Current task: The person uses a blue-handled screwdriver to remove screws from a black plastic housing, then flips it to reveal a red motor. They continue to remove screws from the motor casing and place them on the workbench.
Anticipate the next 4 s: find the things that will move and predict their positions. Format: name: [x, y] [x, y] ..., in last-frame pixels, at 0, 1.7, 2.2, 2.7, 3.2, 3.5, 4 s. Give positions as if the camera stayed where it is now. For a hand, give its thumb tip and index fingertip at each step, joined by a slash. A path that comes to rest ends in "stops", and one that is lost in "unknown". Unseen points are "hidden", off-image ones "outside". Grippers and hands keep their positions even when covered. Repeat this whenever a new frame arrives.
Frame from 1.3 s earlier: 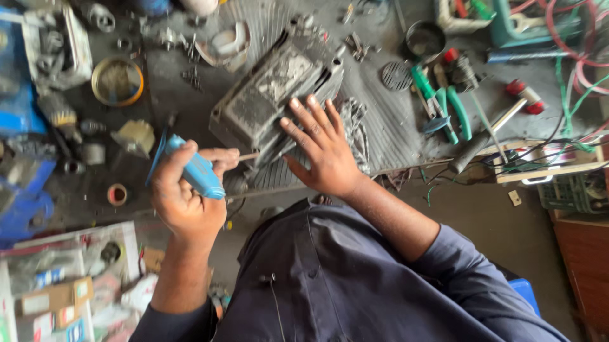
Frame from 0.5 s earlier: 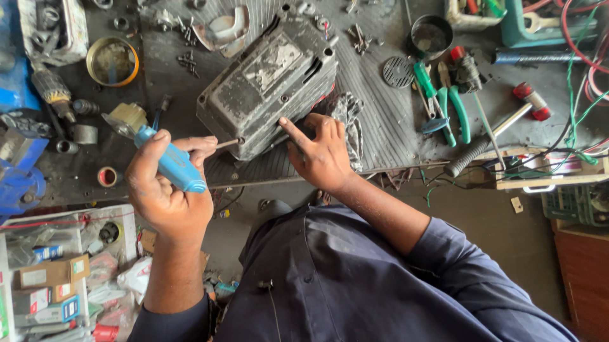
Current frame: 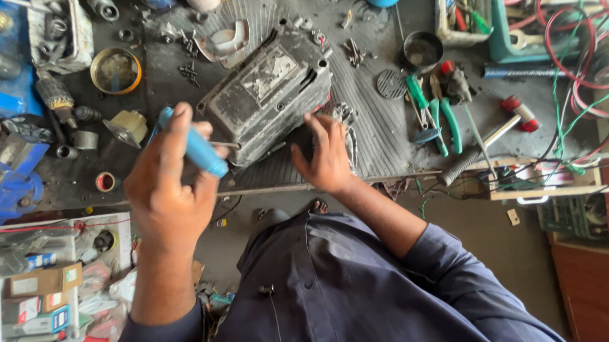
blue T-handle screwdriver: [198, 145] outside [171, 222] [154, 142] [193, 127] [194, 129] [218, 127]
left hand: [217, 145]/[184, 106] [241, 332]/[298, 324] [327, 282]/[364, 211] [188, 142]/[148, 89] [198, 143]/[179, 106] [197, 149]/[178, 111] [200, 146]/[201, 113]

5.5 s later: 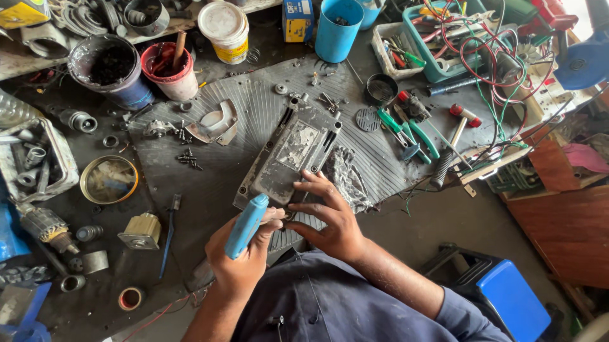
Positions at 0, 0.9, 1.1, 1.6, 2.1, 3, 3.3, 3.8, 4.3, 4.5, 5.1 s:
blue T-handle screwdriver: [247, 225] [299, 213] [301, 211] [289, 214] [301, 214] [295, 218] [299, 210] [301, 210] [291, 222] [301, 219] [304, 221]
left hand: [275, 217]/[273, 208] [308, 245]/[262, 190] [324, 254]/[286, 207] [276, 214]/[274, 178] [278, 233]/[288, 195] [273, 204]/[274, 175] [297, 232]/[280, 199] [322, 245]/[300, 204] [295, 236]/[274, 190] [277, 227]/[277, 191] [300, 237]/[288, 203]
right hand: [290, 227]/[291, 205] [286, 226]/[290, 212] [291, 224]/[298, 210] [291, 220]/[289, 207] [293, 219]/[294, 211] [287, 217]/[298, 211] [289, 221]/[291, 206] [292, 220]/[295, 207] [298, 215]/[301, 211] [297, 219]/[295, 207] [295, 228]/[294, 203]

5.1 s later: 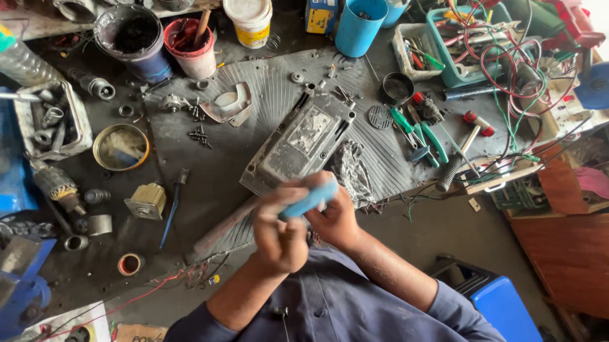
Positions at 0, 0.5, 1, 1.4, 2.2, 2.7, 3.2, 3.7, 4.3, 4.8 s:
blue T-handle screwdriver: [308, 200] [301, 193] [258, 205] [248, 199] [268, 201] [266, 200] [275, 204] [265, 200] [261, 210] [286, 195]
left hand: [304, 214]/[295, 181] [326, 233]/[283, 186] [247, 152]/[259, 152] [268, 164]/[275, 158] [276, 175]/[279, 153] [274, 168]/[276, 146] [280, 171]/[280, 149] [273, 170]/[276, 150] [259, 173]/[273, 159] [256, 207]/[254, 185]
right hand: [297, 212]/[299, 187] [295, 204]/[301, 194] [285, 210]/[292, 200] [286, 210]/[291, 200] [283, 208]/[291, 198] [283, 209]/[290, 198] [286, 205]/[294, 194] [288, 206]/[292, 192] [292, 206]/[297, 195] [288, 203]/[285, 187]

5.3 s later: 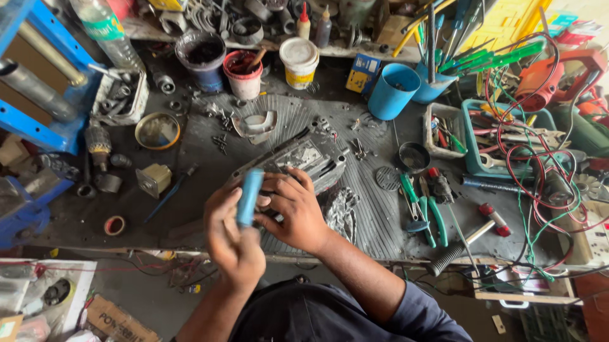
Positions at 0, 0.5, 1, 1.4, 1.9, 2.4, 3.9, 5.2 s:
blue T-handle screwdriver: [249, 198] [253, 207] [238, 205] [248, 203] [241, 207] [243, 202] [247, 196] hidden
left hand: [233, 222]/[233, 193] [261, 232]/[239, 204] [247, 229]/[223, 194] [222, 196]/[236, 161] [235, 185]/[213, 159] [236, 217]/[235, 186] [235, 213]/[216, 185] [267, 191]/[297, 187]

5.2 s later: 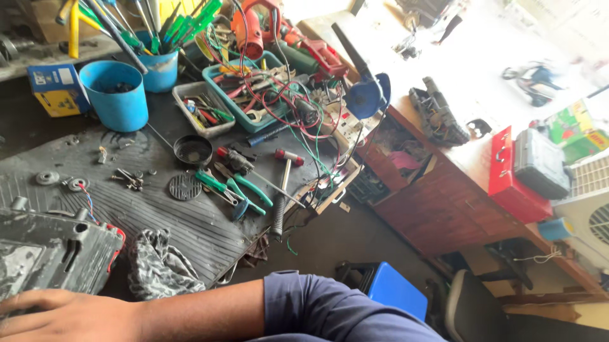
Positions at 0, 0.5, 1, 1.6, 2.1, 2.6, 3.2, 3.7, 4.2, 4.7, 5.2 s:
black plastic motor housing: hidden [35, 271] [17, 285] [6, 291] [20, 281] [16, 288] [18, 281] [26, 276] [38, 269] [5, 289] [6, 297]

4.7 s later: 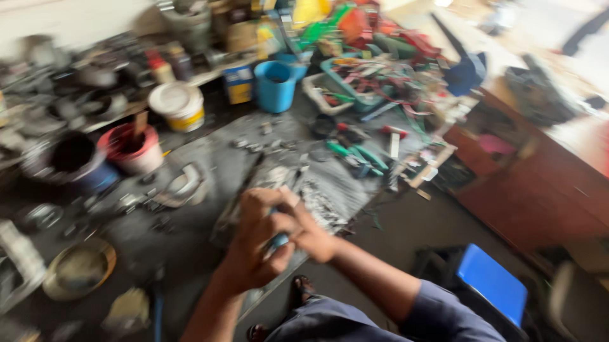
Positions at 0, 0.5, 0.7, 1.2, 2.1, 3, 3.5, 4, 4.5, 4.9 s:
blue T-handle screwdriver: [277, 236] [273, 247] [269, 250] [262, 246] [251, 237] [278, 222] [288, 243] [288, 253] [344, 186] [336, 177]
left hand: [292, 249]/[295, 225] [278, 248]/[222, 210] [274, 245]/[216, 208] [276, 248]/[221, 209] [276, 242]/[231, 210] [273, 244]/[227, 209] [279, 241]/[227, 210] [268, 242]/[226, 208] [271, 242]/[225, 204] [301, 200]/[259, 149]
right hand: [281, 240]/[278, 185] [287, 264]/[256, 227] [286, 270]/[251, 242] [268, 267]/[251, 229] [255, 258]/[232, 256] [254, 240]/[277, 234] [252, 271]/[280, 257] [266, 255]/[276, 260] [324, 205]/[317, 196] [313, 215]/[306, 197]

